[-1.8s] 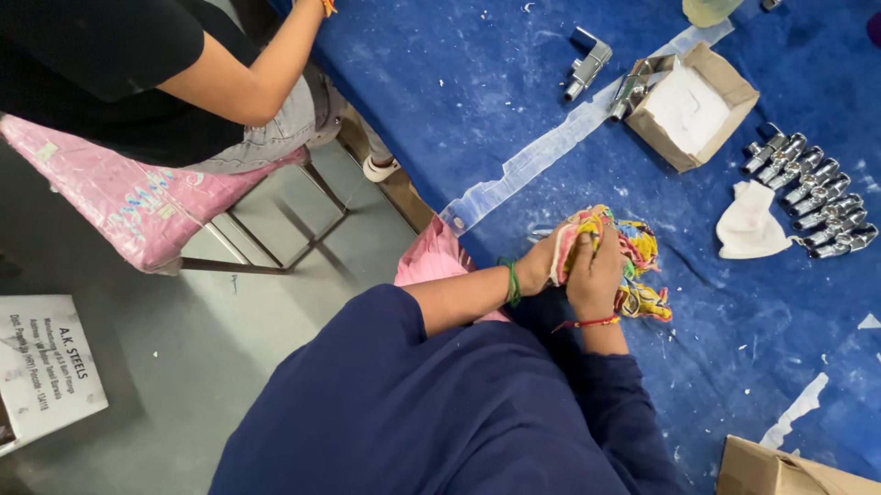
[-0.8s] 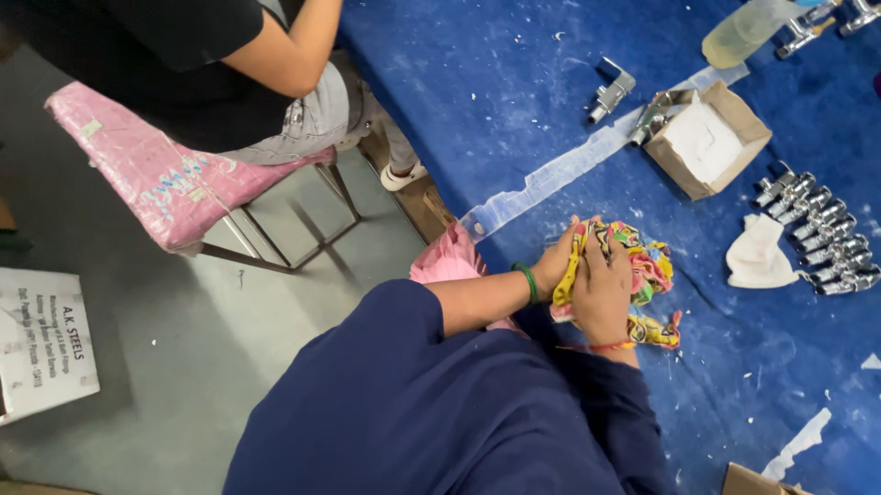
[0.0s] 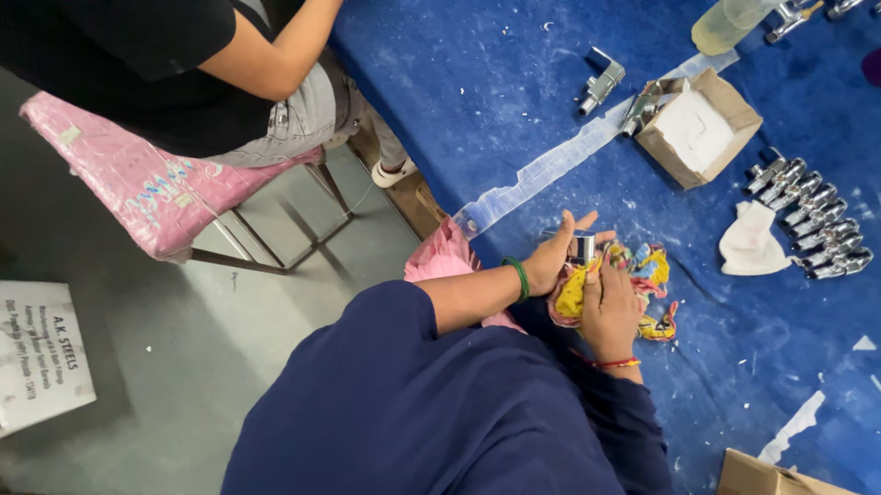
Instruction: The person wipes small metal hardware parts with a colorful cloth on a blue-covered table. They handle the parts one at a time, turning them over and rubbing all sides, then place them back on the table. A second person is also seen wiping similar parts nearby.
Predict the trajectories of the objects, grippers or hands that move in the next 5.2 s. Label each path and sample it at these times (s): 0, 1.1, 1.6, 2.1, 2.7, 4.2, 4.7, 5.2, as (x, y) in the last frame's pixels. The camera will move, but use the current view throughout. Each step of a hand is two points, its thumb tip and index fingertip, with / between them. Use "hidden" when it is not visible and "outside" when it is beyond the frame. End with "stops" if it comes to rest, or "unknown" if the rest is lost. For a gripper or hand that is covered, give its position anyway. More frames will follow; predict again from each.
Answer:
colorful yellow patterned cloth: (626, 282) (622, 273) (628, 276) (631, 275) (630, 276) (632, 244) (653, 256) (640, 261)
chrome angle valve: (582, 252) (576, 229) (568, 228) (572, 230) (572, 218) (592, 288) (577, 286) (588, 286)
left hand: (566, 212)/(597, 212) (563, 203)/(585, 222) (549, 200)/(577, 214) (553, 200)/(580, 213) (586, 222)/(573, 225) (588, 311)/(593, 294) (582, 313)/(603, 295) (594, 306)/(590, 296)
right hand: (590, 274)/(597, 266) (564, 276)/(581, 243) (568, 261)/(588, 251) (565, 261)/(584, 258) (574, 266)/(590, 257) (614, 238)/(619, 224) (575, 239)/(577, 231) (620, 229)/(609, 228)

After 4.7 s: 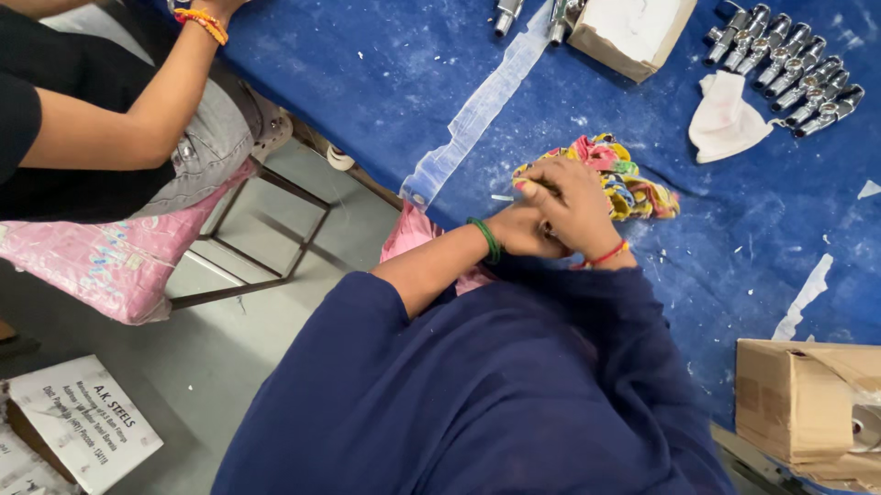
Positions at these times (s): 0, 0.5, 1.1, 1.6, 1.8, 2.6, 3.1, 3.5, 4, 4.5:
colorful yellow patterned cloth: (608, 179) (605, 181) (578, 196) (589, 204) (592, 208) (584, 192) (587, 198) (587, 205) (589, 210) (595, 218)
chrome angle valve: (549, 228) (559, 226) (535, 192) (517, 165) (526, 170) (524, 144) (526, 149) (529, 155) (533, 163) (512, 103)
left hand: (561, 254)/(578, 228) (569, 245)/(564, 234) (502, 137)/(560, 144) (492, 133)/(544, 129) (496, 134)/(540, 126) (502, 136)/(536, 122) (501, 137)/(524, 120) (504, 137)/(522, 119) (534, 154)/(539, 140) (502, 133)/(502, 97)
right hand: (523, 189)/(525, 178) (574, 155)/(564, 157) (522, 176)/(525, 142) (521, 197)/(542, 168) (550, 213)/(553, 197) (526, 160)/(550, 155) (521, 179)/(551, 170) (530, 198)/(554, 185) (560, 213)/(571, 203) (567, 206)/(587, 208)

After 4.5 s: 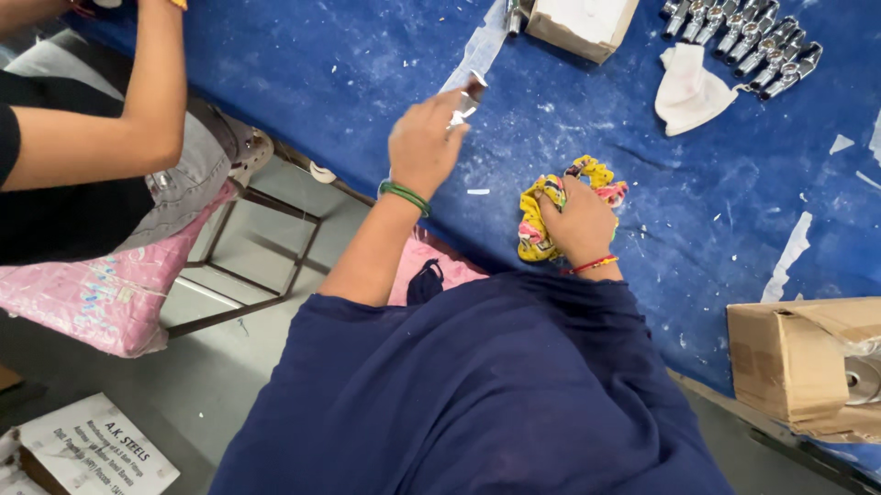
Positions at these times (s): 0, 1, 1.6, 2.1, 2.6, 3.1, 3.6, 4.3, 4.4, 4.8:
colorful yellow patterned cloth: (567, 203) (565, 199) (575, 202) (585, 194) (585, 182) (581, 183) (577, 189) (579, 193) (573, 195) (580, 188)
chrome angle valve: (467, 100) (418, 83) outside outside outside hidden hidden hidden hidden hidden
chrome angle valve: (518, 15) (518, 15) (518, 15) (518, 15) outside (525, 8) (464, 96) (554, 220) stops
left hand: (463, 131)/(458, 96) (419, 101)/(408, 89) outside outside (550, 21)/outside (513, 24)/(513, 12) (478, 96)/(464, 74) (555, 224)/(554, 212) (555, 222)/(555, 208) (561, 226)/(558, 212)
right hand: (539, 195)/(559, 195) (540, 188)/(556, 188) (547, 198)/(554, 189) (548, 207)/(555, 198) (551, 189)/(557, 179) (549, 186)/(558, 176) (549, 181)/(563, 176) (558, 167)/(560, 165) (557, 170)/(564, 164) (565, 160)/(561, 156)

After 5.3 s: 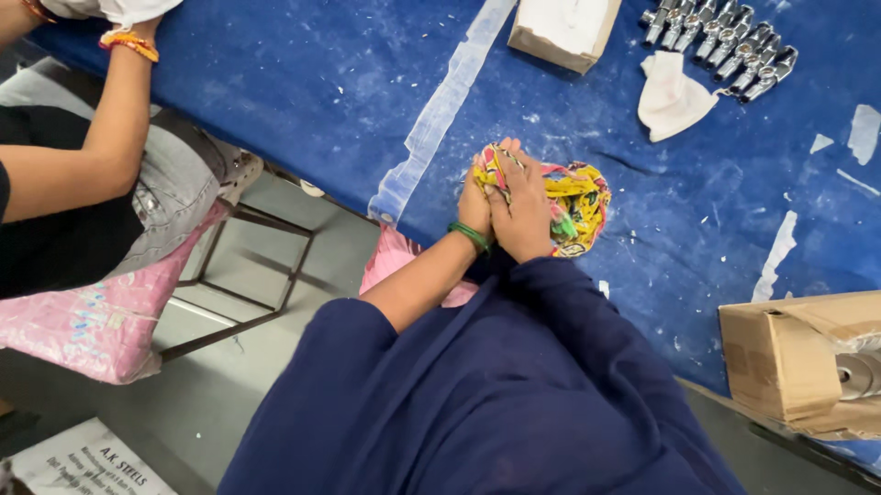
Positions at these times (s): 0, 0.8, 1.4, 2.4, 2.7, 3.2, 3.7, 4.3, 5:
colorful yellow patterned cloth: (553, 197) (554, 196) (554, 197) (574, 207) (599, 182) (604, 188) (583, 142) (570, 155) (559, 172)
chrome angle valve: (517, 201) (479, 163) (483, 173) (500, 167) (535, 182) (525, 226) (544, 223) (537, 181) hidden
left hand: (480, 155)/(512, 140) (455, 142)/(503, 129) (442, 142)/(500, 130) (508, 176)/(502, 156) (541, 212)/(536, 193) (541, 237)/(557, 203) (549, 238)/(559, 209) (522, 174)/(538, 187) (461, 144)/(489, 118)
right hand: (488, 187)/(500, 153) (487, 190)/(505, 165) (497, 214)/(507, 179) (532, 227)/(537, 205) (585, 176)/(602, 163) (525, 194)/(526, 176) (526, 169)/(523, 153) (596, 121)/(590, 118) (469, 156)/(483, 104)

